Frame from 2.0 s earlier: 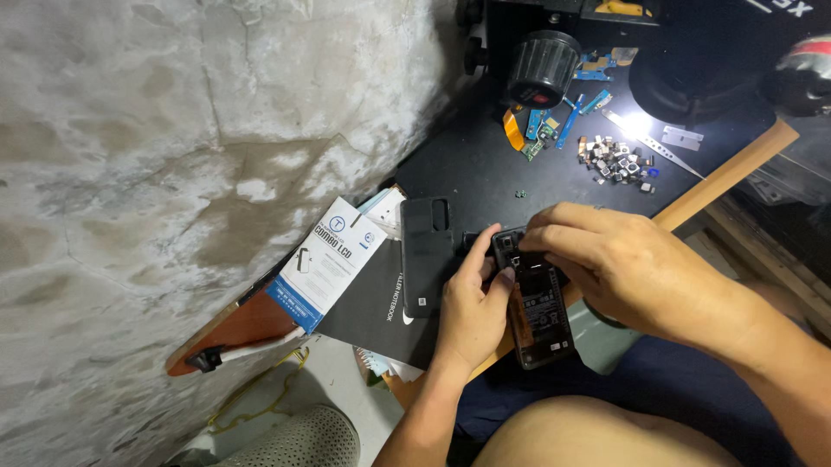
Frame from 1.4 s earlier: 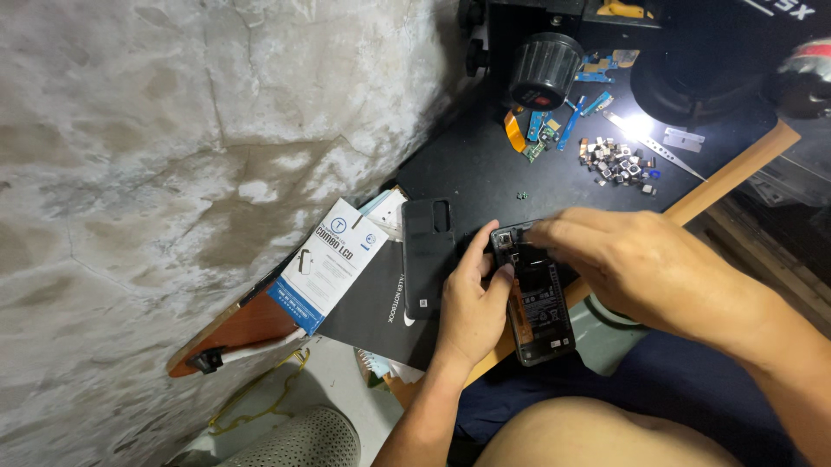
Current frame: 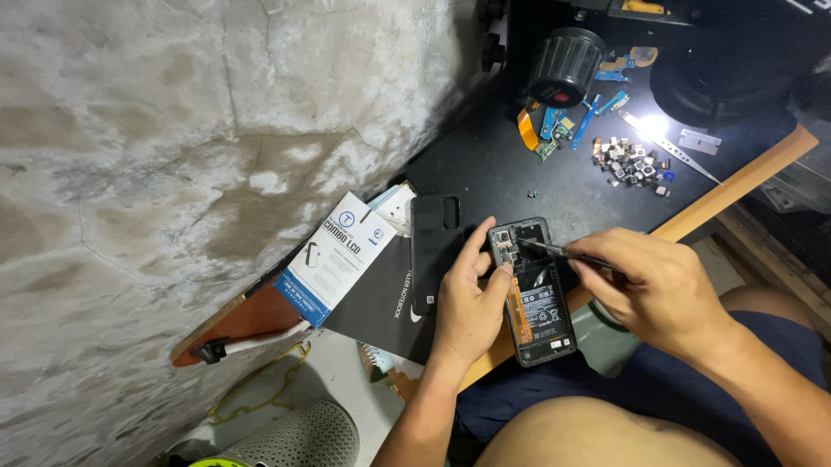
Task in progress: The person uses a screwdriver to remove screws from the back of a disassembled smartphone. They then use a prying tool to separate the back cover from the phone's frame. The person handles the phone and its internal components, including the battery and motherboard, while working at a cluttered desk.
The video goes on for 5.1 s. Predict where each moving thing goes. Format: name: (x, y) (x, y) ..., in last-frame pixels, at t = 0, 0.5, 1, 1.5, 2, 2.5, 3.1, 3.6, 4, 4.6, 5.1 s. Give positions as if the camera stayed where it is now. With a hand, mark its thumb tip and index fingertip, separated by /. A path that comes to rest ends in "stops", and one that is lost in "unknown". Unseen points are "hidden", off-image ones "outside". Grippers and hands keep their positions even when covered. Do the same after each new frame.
opened black smartphone: (532, 292) (534, 291) (529, 292) (520, 293) (520, 293) (523, 294) (526, 294) (514, 292) (473, 287) (465, 293) (470, 296)
precision screwdriver with red cap: (575, 256) (577, 255) (584, 222) (580, 216) (582, 226) (584, 237) (579, 243) (580, 229) (538, 241) (545, 243) (532, 229)
left hand: (508, 267)/(494, 220) (509, 266)/(491, 219) (501, 267)/(486, 222) (495, 269)/(478, 225) (494, 270)/(476, 225) (498, 270)/(481, 224) (498, 268)/(481, 224) (485, 267)/(466, 224) (443, 264)/(421, 223) (435, 275)/(416, 233) (442, 276)/(421, 232)
right hand: (578, 268)/(574, 250) (578, 266)/(576, 248) (590, 232)/(583, 210) (574, 221)/(551, 193) (559, 231)/(526, 191) (570, 241)/(564, 223) (568, 250)/(560, 230) (565, 234)/(568, 219) (531, 254)/(532, 237) (532, 254)/(532, 237) (525, 239)/(530, 218)

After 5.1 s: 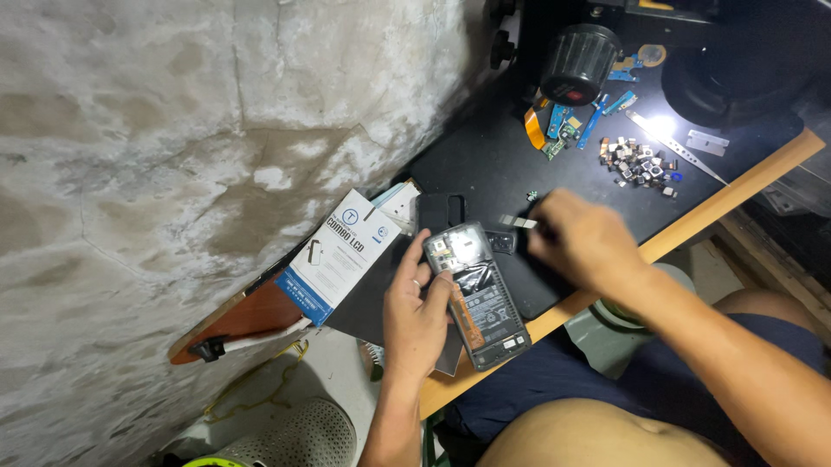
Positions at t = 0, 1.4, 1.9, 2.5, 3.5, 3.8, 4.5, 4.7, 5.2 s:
opened black smartphone: (476, 294) (529, 307) (528, 308) (527, 305) (543, 306) stops
precision screwdriver with red cap: (540, 227) (547, 244) (549, 227) (573, 187) (573, 267) stops
left hand: (449, 274)/(427, 228) (507, 282)/(497, 229) (501, 279)/(488, 233) (502, 277)/(488, 231) (522, 279)/(514, 231) stops
right hand: (533, 237)/(538, 216) (541, 261)/(540, 239) (545, 238)/(548, 217) (573, 207)/(555, 167) (579, 289)/(563, 261) (575, 284)/(559, 256) (585, 286)/(544, 256) (585, 292)/(544, 255) (559, 287)/(543, 242)

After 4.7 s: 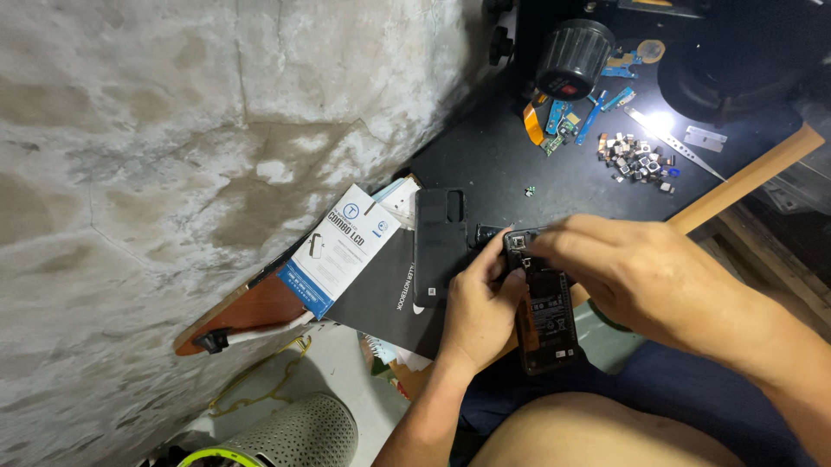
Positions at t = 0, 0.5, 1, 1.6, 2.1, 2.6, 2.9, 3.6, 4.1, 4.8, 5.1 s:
opened black smartphone: (541, 301) (541, 300) (530, 299) (506, 298) (507, 291) (488, 274) (472, 272) (475, 253) (470, 245) (446, 253) (449, 257)
precision screwdriver with red cap: (561, 254) (565, 252) (594, 196) (578, 211) (564, 219) (547, 228) (518, 210) (510, 216) (494, 220) (494, 220) (510, 240)
left hand: (520, 273)/(516, 226) (518, 274)/(514, 228) (506, 267)/(501, 228) (483, 269)/(474, 231) (483, 264)/(475, 225) (460, 256)/(445, 213) (438, 261)/(426, 215) (439, 248)/(424, 203) (438, 241)/(419, 199) (405, 243)/(407, 215) (427, 243)/(426, 221)
right hand: (579, 284)/(538, 247) (554, 279)/(538, 235) (598, 202)/(601, 184) (574, 216)/(584, 201) (573, 237)/(532, 180) (548, 243)/(536, 210) (520, 228)/(514, 207) (523, 250)/(515, 221) (521, 260)/(517, 237) (521, 275)/(499, 256) (533, 275)/(532, 262)

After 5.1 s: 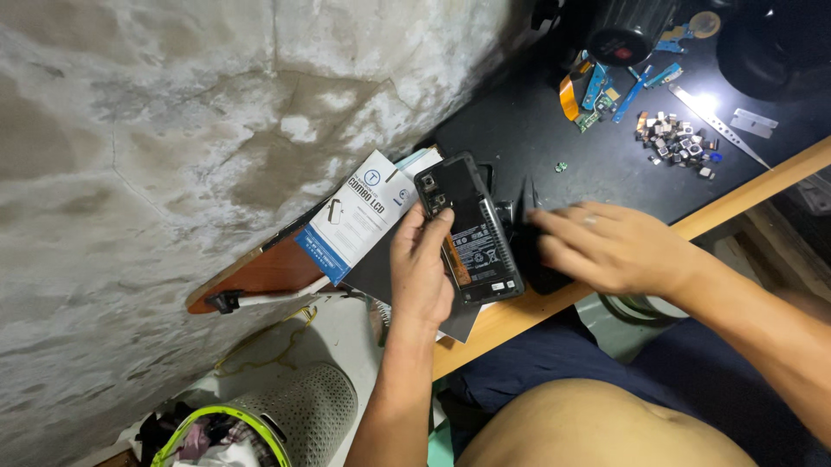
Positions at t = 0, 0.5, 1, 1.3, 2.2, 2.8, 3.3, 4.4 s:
opened black smartphone: (469, 230) (545, 209) (554, 193) (552, 192) (505, 196) (547, 193) stops
precision screwdriver with red cap: (536, 214) (704, 270) (647, 293) (649, 291) (629, 195) (621, 200) (633, 201) (706, 236)
left hand: (447, 213)/(447, 190) (547, 215)/(535, 181) (558, 201)/(543, 163) (556, 199)/(542, 164) (508, 201)/(488, 161) (547, 185)/(544, 158) (548, 189)/(541, 157) (554, 184)/(546, 153)
right hand: (556, 252)/(557, 239) (697, 284)/(745, 240) (627, 302)/(659, 293) (626, 294)/(663, 287) (627, 198)/(644, 191) (619, 202)/(621, 189) (642, 206)/(641, 193) (684, 245)/(693, 224)

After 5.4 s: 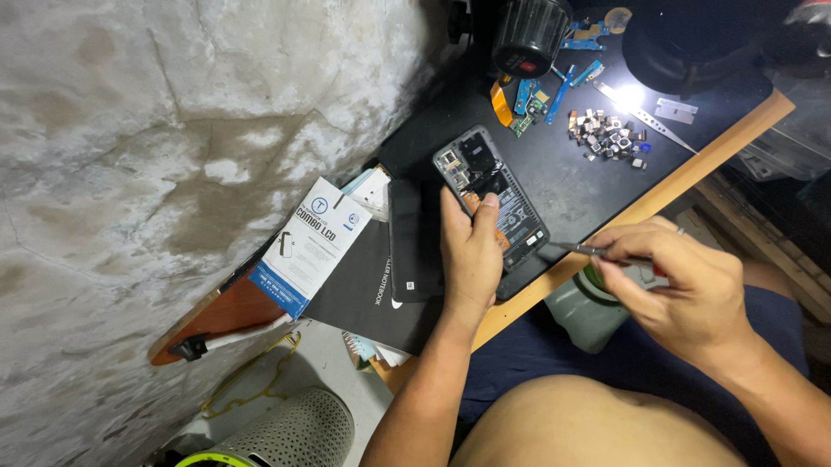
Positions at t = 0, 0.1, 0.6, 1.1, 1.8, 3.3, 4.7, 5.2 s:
opened black smartphone: (491, 198) (483, 203) (497, 203) (495, 202) (489, 233) (482, 238) (510, 236) (547, 252)
precision screwdriver with red cap: (604, 253) (624, 239) (572, 196) (595, 175) (547, 160) (493, 198) stops
left hand: (492, 198)/(484, 179) (486, 204)/(477, 184) (492, 201)/(485, 169) (489, 197)/(481, 167) (482, 229)/(479, 199) (478, 237)/(476, 200) (491, 251)/(459, 207) (480, 230)/(498, 212)
right hand: (601, 262)/(613, 256) (605, 241)/(617, 236) (559, 199)/(569, 190) (593, 179)/(602, 169) (555, 179)/(559, 167) (515, 240)/(513, 214) (535, 263)/(521, 225) (562, 245)/(539, 209)

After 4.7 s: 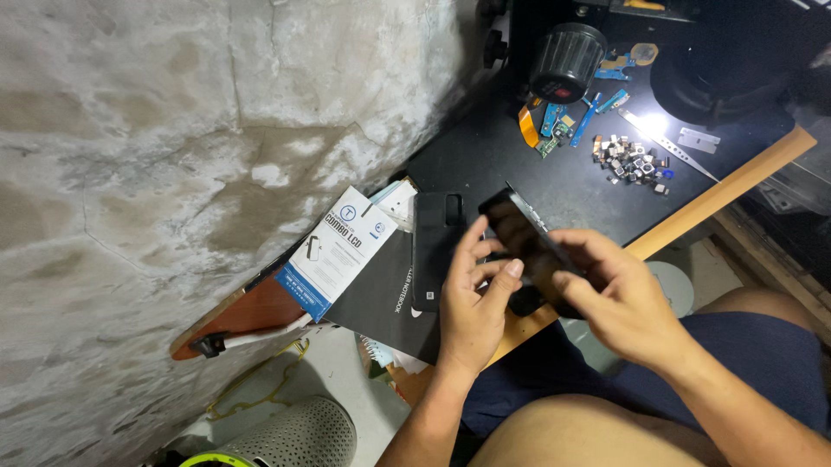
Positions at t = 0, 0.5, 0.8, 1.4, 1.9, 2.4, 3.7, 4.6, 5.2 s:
opened black smartphone: (535, 252) (571, 269) (573, 268) (579, 278) (583, 281) (597, 298) (610, 331) (649, 364) (656, 306)
left hand: (517, 264)/(486, 220) (508, 243)/(525, 228) (519, 237)/(534, 229) (522, 249)/(539, 238) (524, 252)/(540, 241) (540, 268)/(557, 264) (530, 305)/(544, 286) (566, 330)/(585, 321) (571, 350)/(579, 342)
right hand: (558, 279)/(545, 242) (585, 263)/(563, 227) (589, 269)/(575, 222) (595, 279)/(581, 228) (601, 282)/(586, 230) (612, 299)/(601, 248) (634, 333)/(619, 283) (664, 362)/(615, 321) (671, 263)/(672, 219)

